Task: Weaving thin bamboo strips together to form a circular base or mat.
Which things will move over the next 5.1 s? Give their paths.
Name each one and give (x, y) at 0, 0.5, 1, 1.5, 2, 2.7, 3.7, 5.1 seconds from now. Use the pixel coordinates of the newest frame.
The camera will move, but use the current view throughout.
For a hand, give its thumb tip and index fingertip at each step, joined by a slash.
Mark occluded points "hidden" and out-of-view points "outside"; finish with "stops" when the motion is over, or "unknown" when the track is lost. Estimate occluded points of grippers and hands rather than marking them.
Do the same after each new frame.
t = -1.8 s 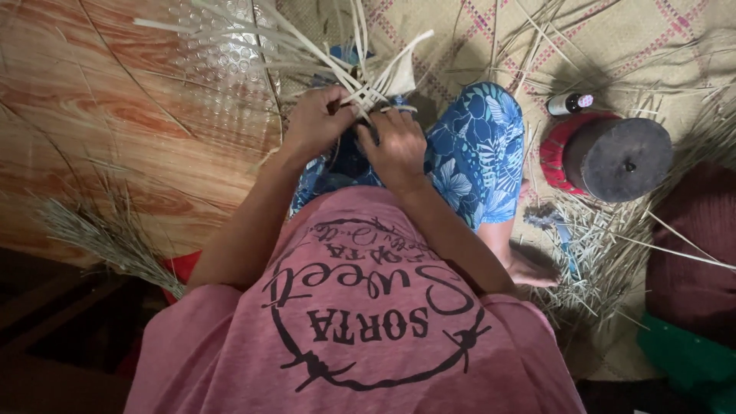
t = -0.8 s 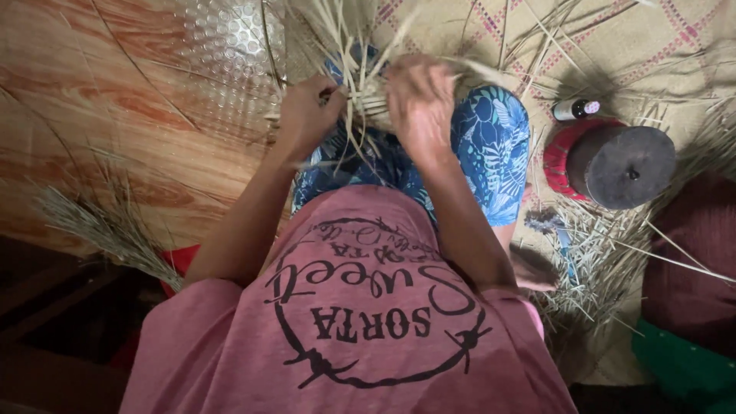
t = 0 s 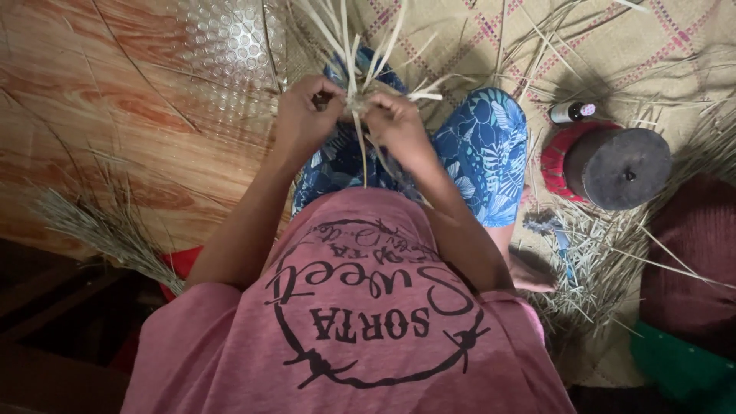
woven bamboo strip piece with loose ends: (361, 101) (366, 102) (371, 102) (370, 104) (369, 105) (369, 100) (372, 103) (378, 98)
left hand: (340, 101)/(340, 102) (352, 112)/(351, 105) (352, 114)/(354, 109) (351, 108)/(358, 113) (352, 103)/(353, 93) (361, 111)/(364, 96) (367, 112)/(361, 112) (363, 100)/(365, 109)
right hand: (366, 113)/(358, 113) (383, 90)/(371, 101) (382, 83)/(375, 85) (382, 86)/(380, 89) (382, 103)/(369, 90) (366, 94)/(366, 88) (365, 87)/(352, 74) (375, 125)/(367, 115)

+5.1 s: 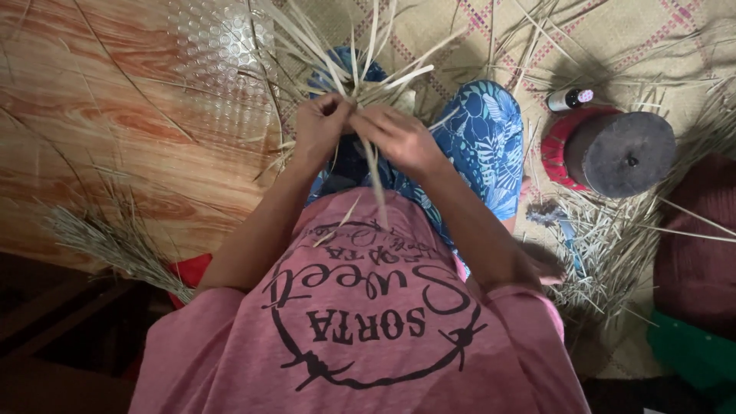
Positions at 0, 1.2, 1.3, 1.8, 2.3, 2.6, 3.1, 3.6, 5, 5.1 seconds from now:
woven bamboo strip piece with loose ends: (363, 101) (360, 108) (356, 106) (360, 108) (354, 109) (367, 109) (369, 110) (363, 113) (355, 112) (364, 116)
left hand: (350, 104)/(353, 113) (349, 115)/(352, 117) (344, 110)/(345, 120) (356, 113)/(350, 115) (358, 110)/(347, 105) (356, 106)/(358, 104) (356, 105)/(346, 121) (336, 118)/(338, 118) (354, 128)/(352, 127) (357, 130)/(354, 128)
right hand: (362, 127)/(353, 118) (358, 93)/(357, 92) (363, 108)/(363, 110) (367, 134)/(355, 125) (354, 115)/(352, 113) (339, 156)/(336, 144) (352, 133)/(355, 132) (362, 129)/(358, 122) (360, 96)/(364, 96) (368, 101)/(372, 103)

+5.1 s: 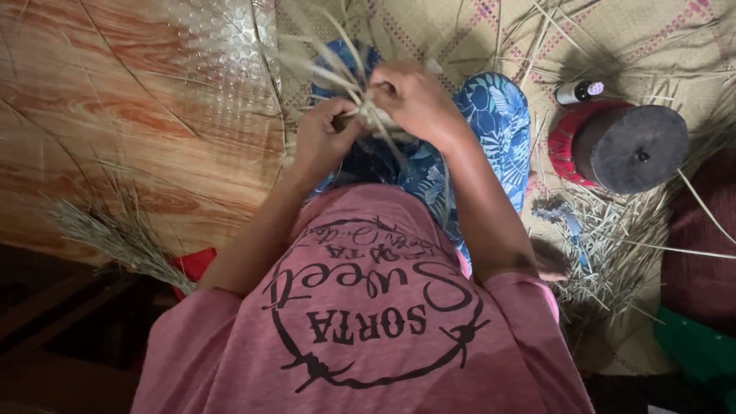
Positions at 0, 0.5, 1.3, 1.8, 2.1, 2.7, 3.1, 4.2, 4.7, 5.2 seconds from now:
woven bamboo strip piece with loose ends: (368, 110) (365, 114) (382, 118) (369, 113) (366, 117) (373, 121) (374, 118) (365, 124) (312, 35) outside
left hand: (361, 124)/(358, 122) (356, 126)/(358, 120) (358, 119)/(360, 125) (358, 117)/(361, 112) (359, 119)/(360, 110) (361, 120)/(367, 119) (359, 114)/(362, 110) (363, 129)/(366, 128) (288, 64)/(289, 57) outside
right hand: (372, 95)/(377, 97) (369, 99)/(371, 106) (397, 105)/(396, 96) (370, 106)/(369, 100) (367, 119)/(367, 110) (367, 110)/(362, 107) (379, 103)/(376, 95) (358, 95)/(347, 86) (492, 65)/(485, 62) (458, 66)/(452, 65)

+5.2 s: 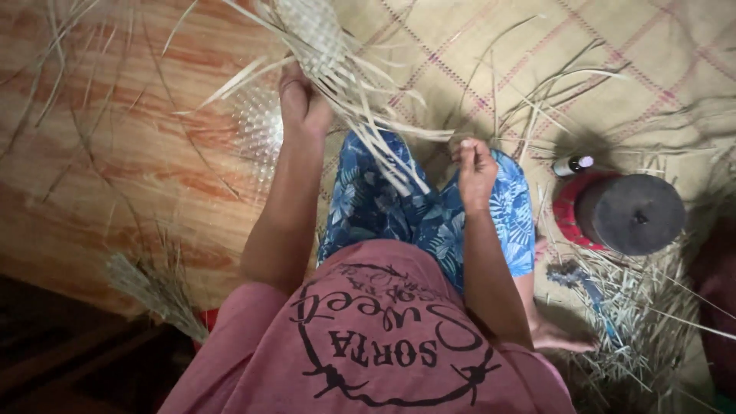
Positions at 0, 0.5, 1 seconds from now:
woven bamboo strip piece with loose ends: (315, 44) (321, 39) (284, 42)
left hand: (302, 57)/(308, 46) (307, 59)/(301, 59) (266, 62)/(273, 52)

